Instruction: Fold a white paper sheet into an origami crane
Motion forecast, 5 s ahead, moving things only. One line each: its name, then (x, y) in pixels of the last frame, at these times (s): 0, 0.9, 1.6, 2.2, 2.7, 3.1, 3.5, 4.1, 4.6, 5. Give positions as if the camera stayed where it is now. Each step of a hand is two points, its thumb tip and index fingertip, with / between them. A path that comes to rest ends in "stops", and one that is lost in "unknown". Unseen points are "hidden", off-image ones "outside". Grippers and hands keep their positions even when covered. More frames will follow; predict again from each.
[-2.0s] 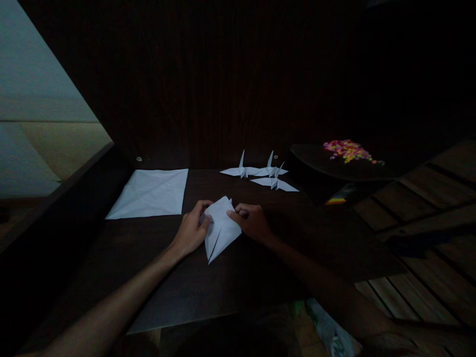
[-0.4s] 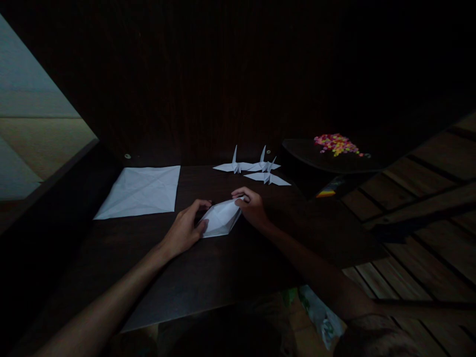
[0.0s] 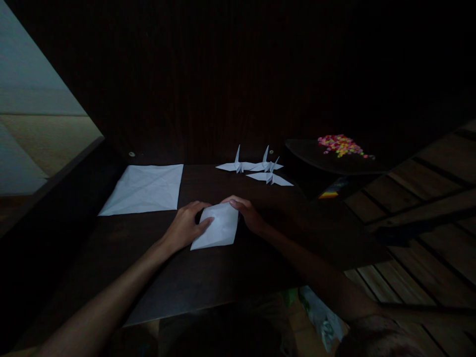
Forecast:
left hand: (210, 217)/(213, 206) (211, 218)/(214, 203) (208, 218)/(213, 204) (208, 219)/(211, 201) (205, 216)/(205, 195) (205, 220)/(208, 217) (220, 252)/(224, 240) (214, 237)/(219, 238) (217, 232)/(226, 219) (216, 229)/(222, 206)
right hand: (230, 200)/(222, 206) (223, 212)/(218, 208) (221, 215)/(217, 211) (219, 219)/(216, 213) (220, 218)/(217, 212) (223, 216)/(217, 210) (225, 217)/(218, 207) (226, 216)/(224, 205) (227, 216)/(223, 214) (220, 224)/(217, 216)

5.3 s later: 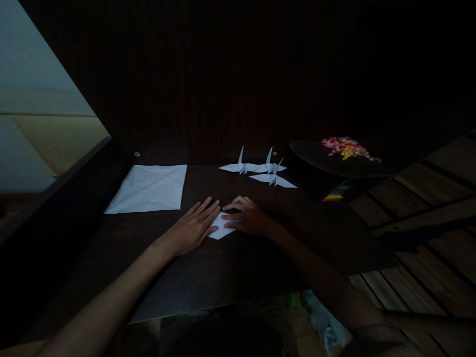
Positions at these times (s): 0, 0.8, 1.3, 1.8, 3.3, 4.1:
white paper folded into a diamond shape: (221, 225) (225, 228) (223, 224) (222, 224) (219, 240) (225, 245)
left hand: (216, 229)/(224, 209) (218, 233)/(222, 228) (218, 234)/(217, 224) (219, 244)/(222, 208) (218, 217)/(218, 205) (222, 214)/(223, 217)
right hand: (226, 228)/(221, 221) (229, 211)/(227, 211) (224, 238)/(218, 205) (225, 246)/(220, 204) (224, 216)/(226, 202) (224, 211)/(225, 215)

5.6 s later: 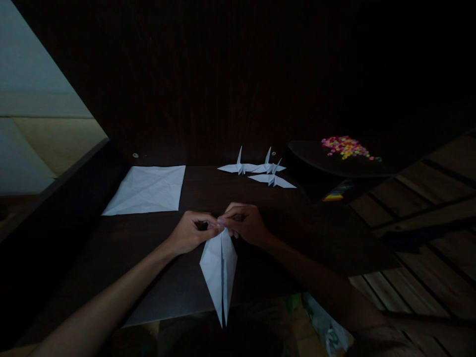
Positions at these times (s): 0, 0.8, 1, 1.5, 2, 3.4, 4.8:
white paper folded into a diamond shape: (219, 266) (221, 253) (222, 249) (221, 248) (221, 251) (218, 233) (221, 221)
left hand: (223, 229)/(222, 233) (219, 218)/(223, 218) (220, 216)/(223, 215) (221, 215)/(224, 215) (222, 216)/(226, 217) (215, 205)/(215, 206) (216, 216)/(217, 206)
right hand: (220, 223)/(221, 225) (222, 214)/(222, 217) (221, 211)/(222, 215) (219, 211)/(221, 212) (222, 209)/(223, 213) (221, 209)/(221, 212) (220, 209)/(229, 211)

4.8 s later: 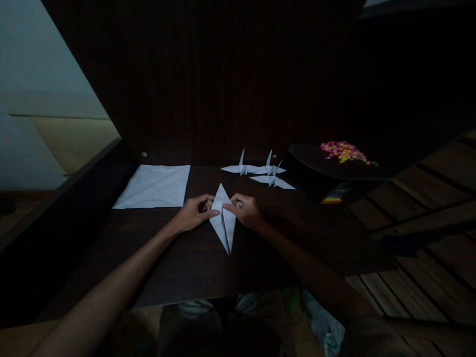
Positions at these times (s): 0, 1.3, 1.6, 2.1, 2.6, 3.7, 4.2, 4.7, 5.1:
white paper folded into a diamond shape: (223, 217) (220, 221) (220, 222) (221, 220) (223, 222) (222, 229) (222, 231) (222, 232) (223, 228)
left hand: (219, 212)/(220, 204) (218, 211)/(212, 219) (219, 211)/(215, 219) (219, 205)/(221, 206) (221, 206)/(223, 206) (221, 204)/(221, 204) (219, 201)/(220, 200) (218, 200)/(217, 203) (221, 205)/(221, 199)
right hand: (223, 206)/(231, 209) (223, 216)/(230, 218) (223, 210)/(227, 216) (224, 208)/(227, 214) (226, 202)/(227, 207) (223, 205)/(223, 209) (221, 207)/(222, 211) (220, 210)/(221, 213) (224, 204)/(225, 208)

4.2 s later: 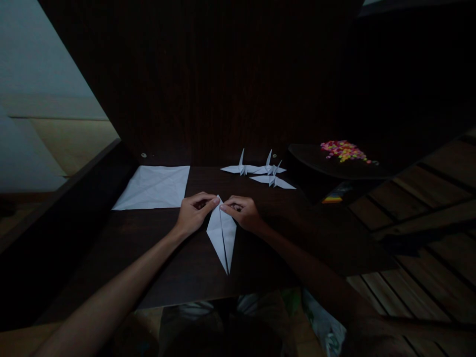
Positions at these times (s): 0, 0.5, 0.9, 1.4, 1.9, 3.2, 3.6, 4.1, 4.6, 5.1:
white paper folded into a diamond shape: (222, 232) (222, 233) (223, 229) (223, 221) (222, 219) (222, 217) (222, 217) (222, 219) stops
left hand: (219, 201)/(220, 201) (217, 201)/(217, 203) (221, 205)/(221, 200) (220, 206)/(219, 207) (219, 212)/(215, 214) (215, 214)/(213, 209) (218, 218)/(220, 215) (221, 236)/(222, 210) (224, 246)/(223, 205) (219, 247)/(229, 211)
right hand: (221, 208)/(222, 212) (220, 210)/(221, 214) (224, 204)/(224, 208) (224, 209)/(225, 210) (225, 210)/(226, 207) (225, 214)/(230, 213) (225, 215)/(226, 215) (227, 236)/(222, 210) (231, 245)/(222, 208) (228, 213)/(222, 200)

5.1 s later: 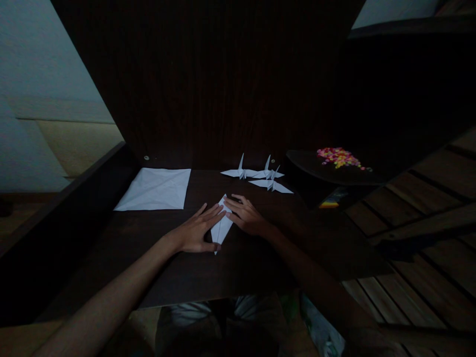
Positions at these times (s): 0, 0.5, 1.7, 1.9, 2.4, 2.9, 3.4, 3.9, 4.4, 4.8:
white paper folded into a diamond shape: (221, 224) (221, 207) (222, 204) (222, 205) (221, 207) (221, 206) (217, 195) (216, 198) (223, 217) (220, 224)
left hand: (218, 249)/(228, 213) (204, 221)/(219, 214) (208, 216)/(211, 205) (208, 216)/(210, 205) (217, 230)/(224, 218) (216, 221)/(219, 219) (214, 204)/(206, 210) (215, 207)/(215, 204) (221, 221)/(222, 221) (217, 210)/(217, 212)
right hand: (227, 216)/(221, 203) (233, 208)/(232, 197) (240, 210)/(236, 202) (243, 209)/(240, 204) (241, 208)/(237, 204) (237, 209)/(239, 204) (233, 207)/(238, 198) (230, 211)/(234, 200) (229, 213)/(232, 214) (225, 222)/(229, 221)

